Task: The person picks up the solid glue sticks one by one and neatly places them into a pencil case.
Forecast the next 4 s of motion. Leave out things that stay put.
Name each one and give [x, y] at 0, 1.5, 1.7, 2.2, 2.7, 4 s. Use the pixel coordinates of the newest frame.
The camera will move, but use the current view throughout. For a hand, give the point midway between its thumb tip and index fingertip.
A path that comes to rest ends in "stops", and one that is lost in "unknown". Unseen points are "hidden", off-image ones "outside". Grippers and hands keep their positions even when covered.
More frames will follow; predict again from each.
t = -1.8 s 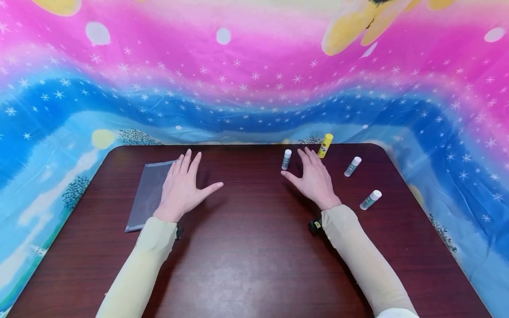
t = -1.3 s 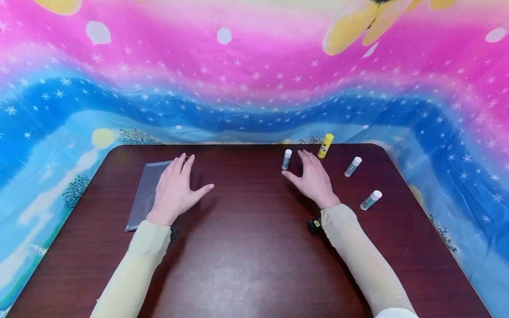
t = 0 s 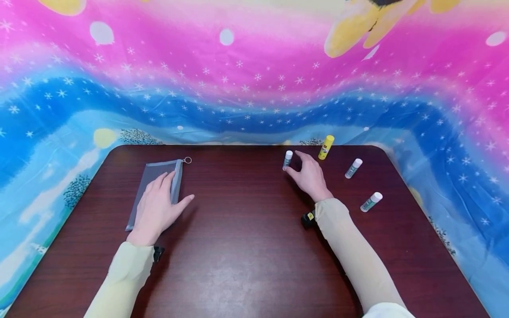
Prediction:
gray mesh zipper pencil case: [155, 190] [156, 191] [156, 191] [173, 187] [180, 186] [206, 186]
left hand: [183, 185] [171, 202] [170, 201] [179, 196] [187, 193] [216, 187]

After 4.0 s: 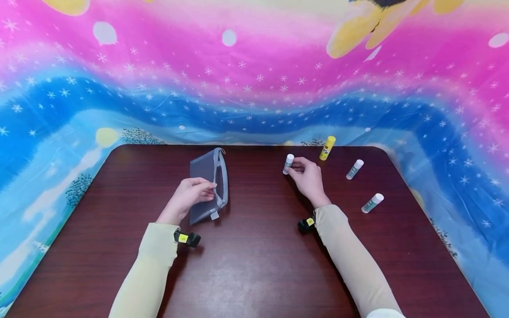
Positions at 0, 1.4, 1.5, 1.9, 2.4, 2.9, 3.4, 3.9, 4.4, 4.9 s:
gray mesh zipper pencil case: [208, 185] [230, 184] [233, 186] [235, 186] [234, 186] [235, 186] [237, 185] [240, 185] stops
white glue stick with green label: [288, 164] [290, 161] [290, 160] [291, 158] [291, 157] [289, 157] [286, 157] [280, 160] [269, 169] [268, 168]
left hand: [217, 187] [237, 190] [238, 191] [241, 192] [242, 191] [243, 191] stops
right hand: [291, 164] [292, 161] [292, 161] [293, 158] [293, 158] [292, 158] [289, 157] [284, 160] [274, 169] [271, 167]

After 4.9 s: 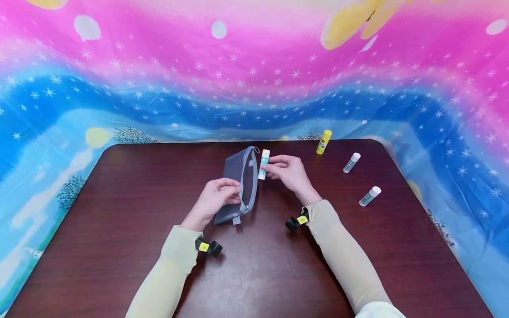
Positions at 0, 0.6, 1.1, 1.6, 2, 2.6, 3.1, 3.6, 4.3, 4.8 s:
white glue stick with green label: [264, 164] [256, 169] [258, 174] [256, 179] [258, 186] [263, 175] hidden hidden hidden hidden
right hand: [267, 164] [259, 168] [261, 173] [259, 173] [261, 185] [266, 176] [259, 172] [265, 169] [278, 162] [289, 156]

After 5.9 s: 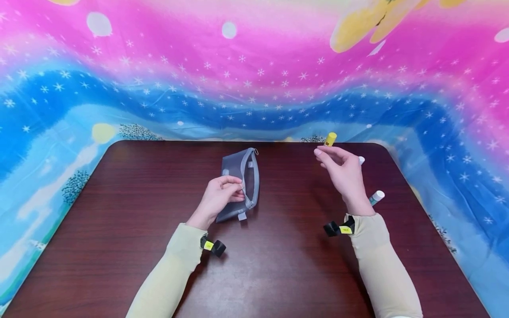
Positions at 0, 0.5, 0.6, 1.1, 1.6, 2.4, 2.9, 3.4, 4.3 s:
right hand: [320, 150] [335, 149] [339, 149] [364, 148] [378, 149] [393, 159] [390, 169] [384, 182] [371, 201]

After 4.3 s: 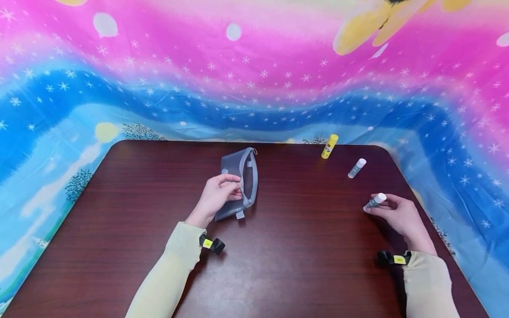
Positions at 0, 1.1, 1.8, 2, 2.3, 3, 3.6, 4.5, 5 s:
white glue stick with green label: [375, 202] [372, 197] [364, 189] [360, 184] [353, 180] [343, 175] [337, 168] [324, 164] [311, 166]
right hand: [373, 203] [372, 200] [366, 193] [362, 189] [355, 184] [347, 177] [340, 172] [327, 167] [314, 170]

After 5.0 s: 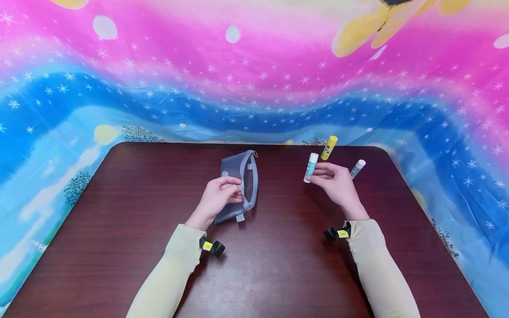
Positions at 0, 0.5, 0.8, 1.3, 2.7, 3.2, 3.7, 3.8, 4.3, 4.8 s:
white glue stick with green label: [311, 168] [296, 168] [292, 167] [284, 167] [268, 173] [261, 175] [258, 179] [258, 179] hidden hidden
right hand: [314, 171] [299, 171] [295, 171] [287, 171] [271, 176] [263, 177] stops

